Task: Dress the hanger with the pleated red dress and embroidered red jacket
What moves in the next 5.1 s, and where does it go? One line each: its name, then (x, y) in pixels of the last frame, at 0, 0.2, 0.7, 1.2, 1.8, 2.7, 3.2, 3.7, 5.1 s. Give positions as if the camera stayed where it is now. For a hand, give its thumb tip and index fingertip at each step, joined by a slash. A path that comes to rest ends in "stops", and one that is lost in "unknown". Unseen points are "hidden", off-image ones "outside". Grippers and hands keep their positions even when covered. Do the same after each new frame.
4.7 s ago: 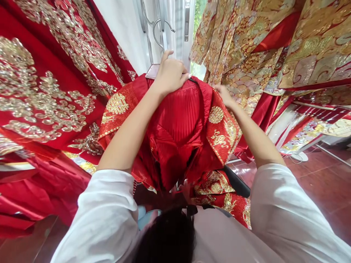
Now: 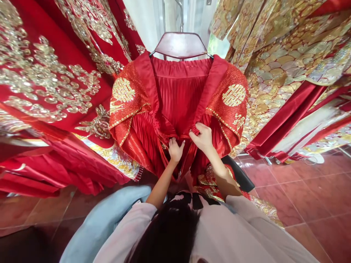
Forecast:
pleated red dress: (180, 113) (180, 111) (181, 108) (181, 108) (181, 106) (181, 106) (181, 110) (181, 112) (182, 115)
left hand: (181, 142)/(177, 139) (180, 149)/(182, 151) (182, 163)/(183, 164) (183, 164)/(185, 165) (182, 164)/(185, 164) (183, 163)/(185, 163) (182, 157)/(182, 159) (181, 142)/(182, 143) (176, 145)/(181, 147)
right hand: (191, 130)/(198, 134) (195, 133)/(198, 135) (184, 160)/(185, 163) (185, 160)/(186, 162) (185, 160)/(181, 158) (186, 159)/(189, 157) (184, 142)/(191, 141) (183, 138)/(188, 139) (181, 152)/(181, 156)

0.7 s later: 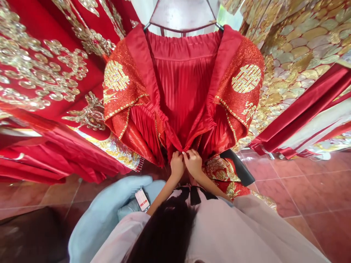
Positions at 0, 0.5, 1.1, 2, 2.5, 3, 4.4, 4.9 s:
pleated red dress: (183, 99) (183, 99) (183, 96) (183, 96) (182, 101) (182, 104) (183, 107) (180, 107)
left hand: (182, 157)/(184, 158) (183, 158)/(186, 159) (182, 158)/(185, 157) (183, 157)/(185, 157) (182, 151)/(182, 153) (182, 135)/(183, 137) (176, 139)/(182, 141) (180, 140)/(182, 147)
right hand: (184, 154)/(185, 157) (186, 154)/(187, 156) (186, 154)/(181, 152) (186, 153)/(190, 151) (185, 136)/(192, 135) (184, 132)/(190, 132) (181, 146)/(181, 150) (179, 133)/(176, 138)

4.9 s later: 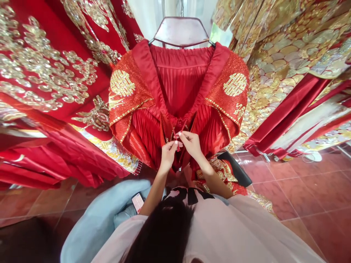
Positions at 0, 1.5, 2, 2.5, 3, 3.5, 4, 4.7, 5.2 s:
left hand: (178, 140)/(180, 147) (133, 135)/(135, 142) (169, 124)/(162, 133) (175, 108)/(166, 104) (175, 107)/(175, 107) (160, 86)/(153, 88) (180, 84)/(175, 90) (182, 98)/(177, 99) (174, 90)/(170, 92)
right hand: (177, 133)/(175, 138) (180, 137)/(180, 142) (195, 125)/(192, 121) (202, 111)/(197, 108) (188, 102)/(187, 106) (205, 87)/(209, 93) (181, 80)/(175, 84) (183, 96)/(182, 100) (189, 83)/(189, 87)

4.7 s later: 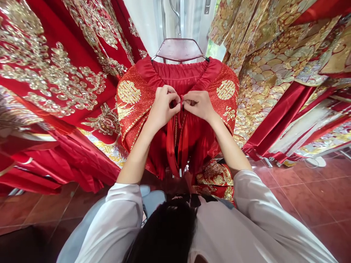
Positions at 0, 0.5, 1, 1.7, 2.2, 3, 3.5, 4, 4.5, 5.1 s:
pleated red dress: (178, 118) (178, 117) (178, 114) (177, 110) (178, 107) stops
embroidered red jacket: (216, 181) (216, 181) (216, 181) (216, 181) (216, 181) (229, 199) (184, 153) (185, 148) (134, 149) (112, 149)
left hand: (181, 105)/(177, 106) (175, 98)/(171, 100) (172, 90)/(169, 98) (174, 88)/(167, 97) (206, 148)/(205, 145) (205, 189)/(203, 191) (165, 144)/(175, 143) (175, 148)/(175, 147) (121, 130)/(121, 126) (103, 101)/(101, 116)
right hand: (183, 103)/(181, 107) (188, 92)/(188, 95) (192, 92)/(196, 98) (195, 105)/(201, 98) (222, 143)/(220, 141) (220, 179)/(215, 175) (201, 149)/(209, 143) (180, 124)/(184, 129) (132, 105)/(142, 100) (122, 97)/(143, 99)

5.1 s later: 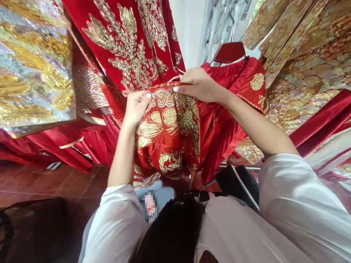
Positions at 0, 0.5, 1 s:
embroidered red jacket: (167, 131) (193, 123) (200, 122)
left hand: (154, 93)/(147, 106) (200, 56)/(197, 68) (222, 42)/(213, 61)
right hand: (172, 91)/(189, 94) (216, 77)/(211, 85) (211, 84)/(212, 85)

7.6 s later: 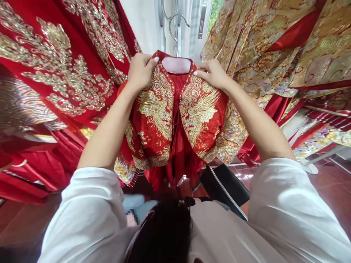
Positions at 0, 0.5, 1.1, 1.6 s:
left hand: (162, 51)/(146, 67) (159, 37)/(145, 60) (147, 84)/(143, 88) (147, 96)/(135, 93)
right hand: (192, 68)/(197, 70) (194, 57)/(207, 65) (217, 92)/(215, 89) (223, 97)/(232, 92)

